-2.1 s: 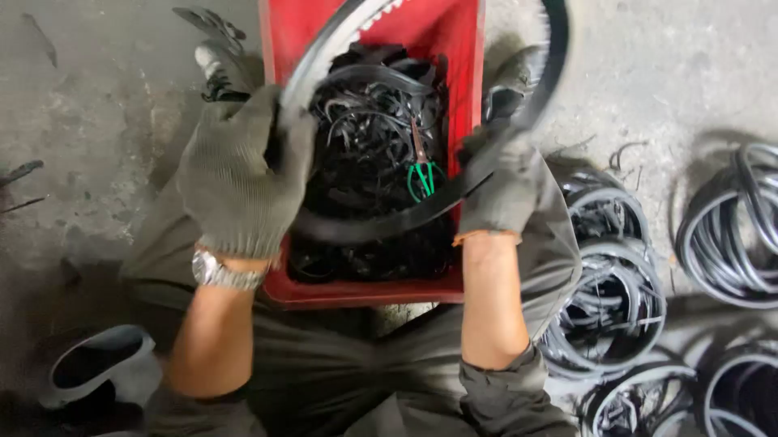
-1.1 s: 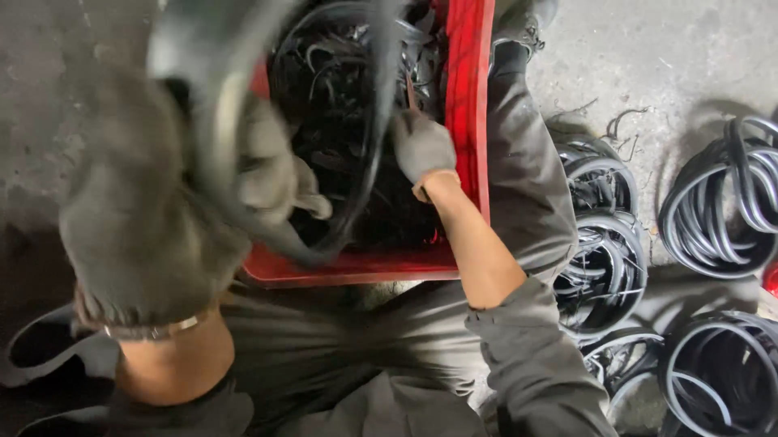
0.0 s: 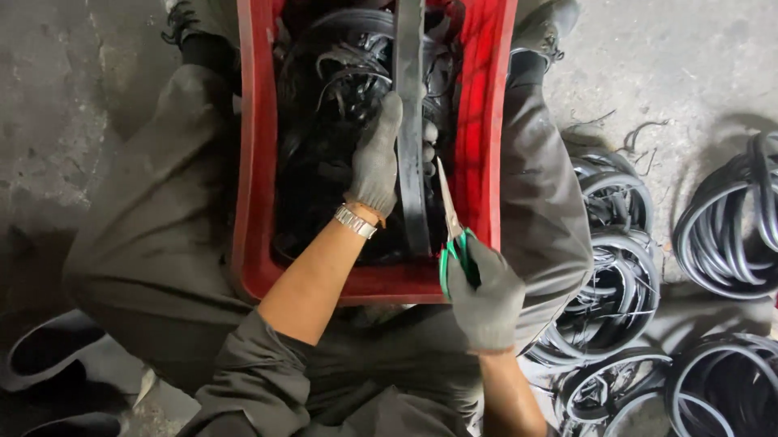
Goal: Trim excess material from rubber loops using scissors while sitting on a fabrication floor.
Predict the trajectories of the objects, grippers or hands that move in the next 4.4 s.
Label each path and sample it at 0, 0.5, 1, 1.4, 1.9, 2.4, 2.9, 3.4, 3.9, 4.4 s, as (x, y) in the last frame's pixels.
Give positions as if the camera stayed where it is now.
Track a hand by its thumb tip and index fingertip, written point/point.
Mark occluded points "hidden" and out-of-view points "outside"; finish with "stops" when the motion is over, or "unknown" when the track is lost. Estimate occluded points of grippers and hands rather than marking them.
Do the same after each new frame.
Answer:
large black rubber loop: (411, 121) (418, 117) (417, 117) (417, 120) (417, 128) (414, 114) (422, 86) (390, 113) (396, 114) (397, 114)
green-handled scissors: (453, 231) (444, 249) (439, 232) (439, 208) (444, 148) (460, 205) (461, 222) (419, 236) (420, 215) (424, 168)
left hand: (392, 97)/(422, 103) (396, 71)/(438, 63) (393, 60)/(435, 64) (398, 103)/(439, 96) (403, 161)/(418, 160) (399, 6)/(446, 28) (413, 53)/(463, 83) (361, 69)/(415, 94) (377, 89)/(414, 106) (386, 123)/(417, 130)
right hand: (453, 259)/(468, 238) (437, 277)/(459, 255) (432, 256)/(452, 240) (431, 231)/(451, 218) (441, 172)/(456, 166) (462, 227)/(467, 214) (455, 248)/(467, 228) (415, 259)/(438, 238) (411, 236)/(431, 226) (419, 186)/(442, 176)

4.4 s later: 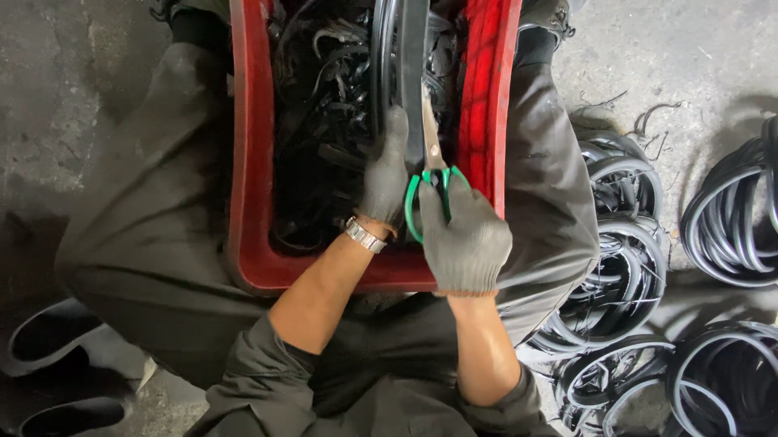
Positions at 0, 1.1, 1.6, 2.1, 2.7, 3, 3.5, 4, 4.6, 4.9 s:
large black rubber loop: (406, 103) (409, 104) (423, 101) (412, 104) (407, 106) (405, 113) (409, 128) (448, 87) (423, 94) (420, 93)
green-handled scissors: (434, 165) (446, 199) (455, 225) (432, 234) (432, 185) (435, 134) (438, 152) (466, 216) (437, 223) (438, 203)
left hand: (394, 113)/(426, 120) outside (410, 64)/(458, 87) (395, 98)/(439, 99) (399, 118)/(428, 113) (402, 127)/(423, 160) (362, 41)/(402, 47) outside/(497, 1) (400, 94)/(439, 100) (404, 109)/(437, 107)
right hand: (427, 182)/(451, 171) (446, 225)/(460, 205) (458, 254)/(472, 228) (425, 259)/(449, 238) (425, 204)/(445, 194) (428, 149)/(442, 161) (444, 174)/(455, 159) (470, 249)/(477, 217) (430, 249)/(453, 227) (428, 223)/(452, 211)

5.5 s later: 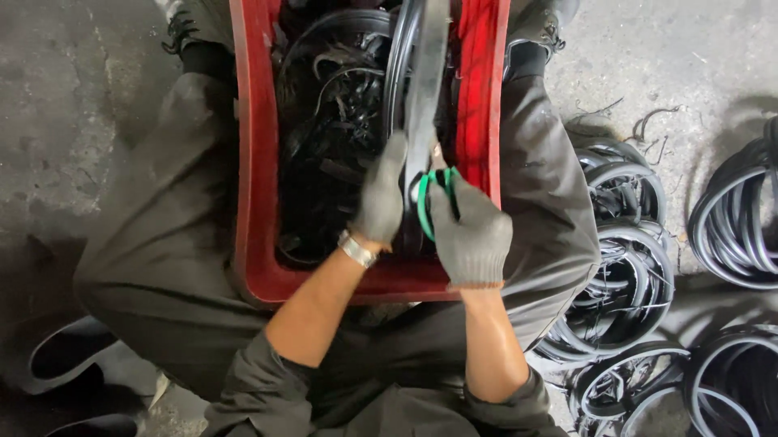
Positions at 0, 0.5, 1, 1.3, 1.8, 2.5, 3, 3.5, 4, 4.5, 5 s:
large black rubber loop: (419, 109) (393, 124) (385, 125) (386, 122) (408, 116) (394, 120) (410, 126) (395, 107) (392, 101) (392, 111) (398, 118)
green-handled scissors: (438, 168) (430, 230) (424, 242) (419, 242) (419, 185) (421, 228) (434, 173) (431, 230) (435, 231) (422, 226) (429, 192)
left hand: (396, 139)/(423, 143) (374, 78)/(414, 81) (360, 99)/(406, 100) (361, 114)/(408, 110) (387, 147)/(421, 141) (375, 142)/(415, 137) (385, 144)/(419, 140) outside/(414, 8) (372, 74)/(421, 69) (367, 87)/(416, 77) (378, 104)/(402, 93)
right hand: (434, 185)/(450, 170) (431, 254)/(445, 233) (422, 268)/(442, 242) (412, 264)/(435, 246) (417, 208)/(436, 190) (412, 249)/(435, 236) (430, 194)/(446, 180) (433, 252)/(443, 230) (434, 257)/(452, 233) (413, 246)/(438, 228) (428, 215)/(444, 194)

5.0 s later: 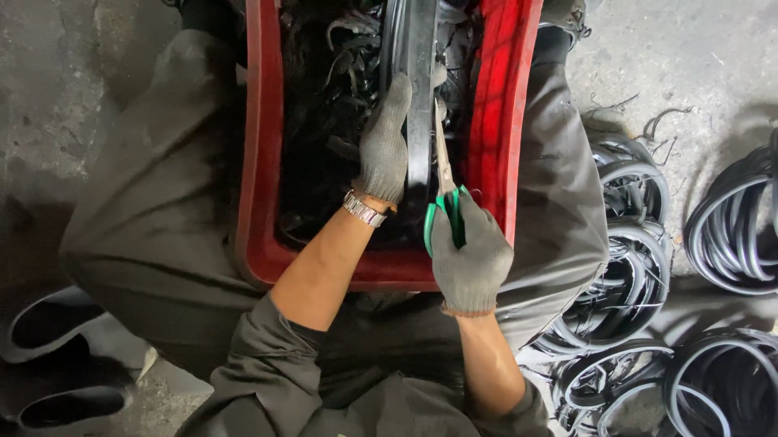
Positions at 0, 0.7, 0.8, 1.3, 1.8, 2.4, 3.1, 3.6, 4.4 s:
large black rubber loop: (417, 103) (411, 94) (416, 94) (417, 102) (406, 95) (408, 107) (408, 104) (425, 130) (424, 85)
green-handled scissors: (445, 185) (439, 187) (441, 172) (437, 225) (434, 203) (434, 233) (437, 155) (459, 154) (449, 221)
left hand: (399, 85)/(423, 76) (391, 85)/(436, 84) (397, 89)/(439, 88) (400, 93)/(441, 91) (382, 104)/(425, 104) (384, 76)/(434, 78) (394, 106)/(429, 97) (370, 43)/(392, 26) (411, 75)/(427, 74)
right hand: (442, 209)/(461, 188) (429, 210)/(452, 193) (435, 195)/(455, 181) (427, 252)/(451, 232) (426, 227)/(448, 207) (427, 252)/(451, 236) (429, 175)/(446, 173) (462, 181)/(475, 163) (447, 247)/(456, 229)

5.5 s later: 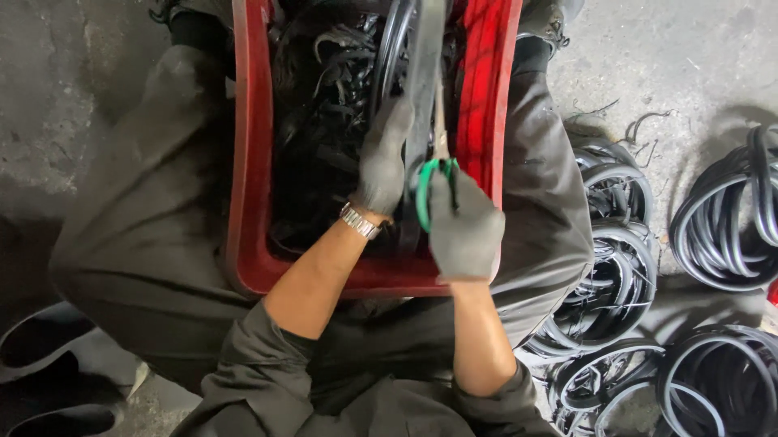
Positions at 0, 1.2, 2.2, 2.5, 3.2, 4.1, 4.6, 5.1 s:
large black rubber loop: (417, 103) (329, 94) hidden hidden hidden hidden hidden hidden
small black rubber loop: (599, 284) (599, 284) (599, 284) (599, 284) hidden (609, 300) (753, 321) outside
left hand: (403, 109)/(415, 101) (105, 172)/(117, 154) (393, 159)/(377, 153) (534, 290)/(543, 269) (676, 375)/(694, 372) (414, 238)/(412, 231) (411, 214)/(406, 212) (447, 207)/(447, 206)
right hand: (438, 174)/(448, 164) (557, 187)/(542, 183) unknown

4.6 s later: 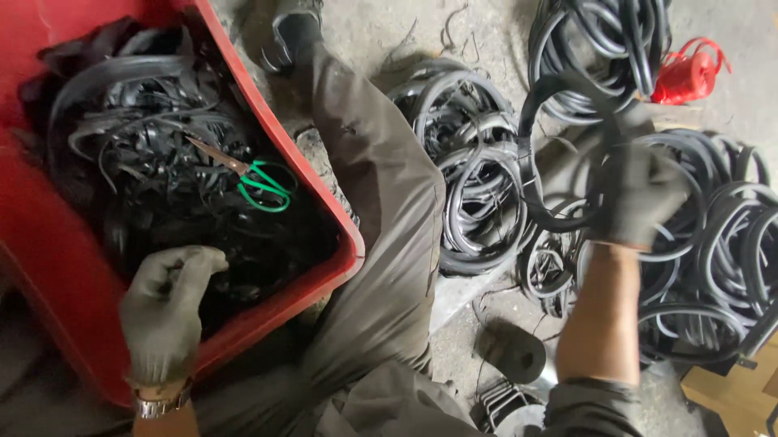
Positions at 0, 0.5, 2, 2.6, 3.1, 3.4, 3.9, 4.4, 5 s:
small black rubber loop: (571, 152) (445, 89) (92, 270) (95, 251) outside (53, 260) outside outside outside
left hand: (201, 250)/(204, 249) (189, 235)/(209, 228) (66, 218)/(135, 232) (43, 193)/(105, 201) outside/(15, 229) outside/(48, 265) outside outside/(42, 313) outside/(40, 314)
right hand: (633, 141)/(608, 166) (662, 128)/(577, 182) (134, 164)/(128, 171) (212, 353)/(204, 342) (283, 243)/(289, 223) (148, 191)/(170, 141) (225, 70)/(231, 66) (68, 189)/(67, 166) (89, 187)/(54, 155)

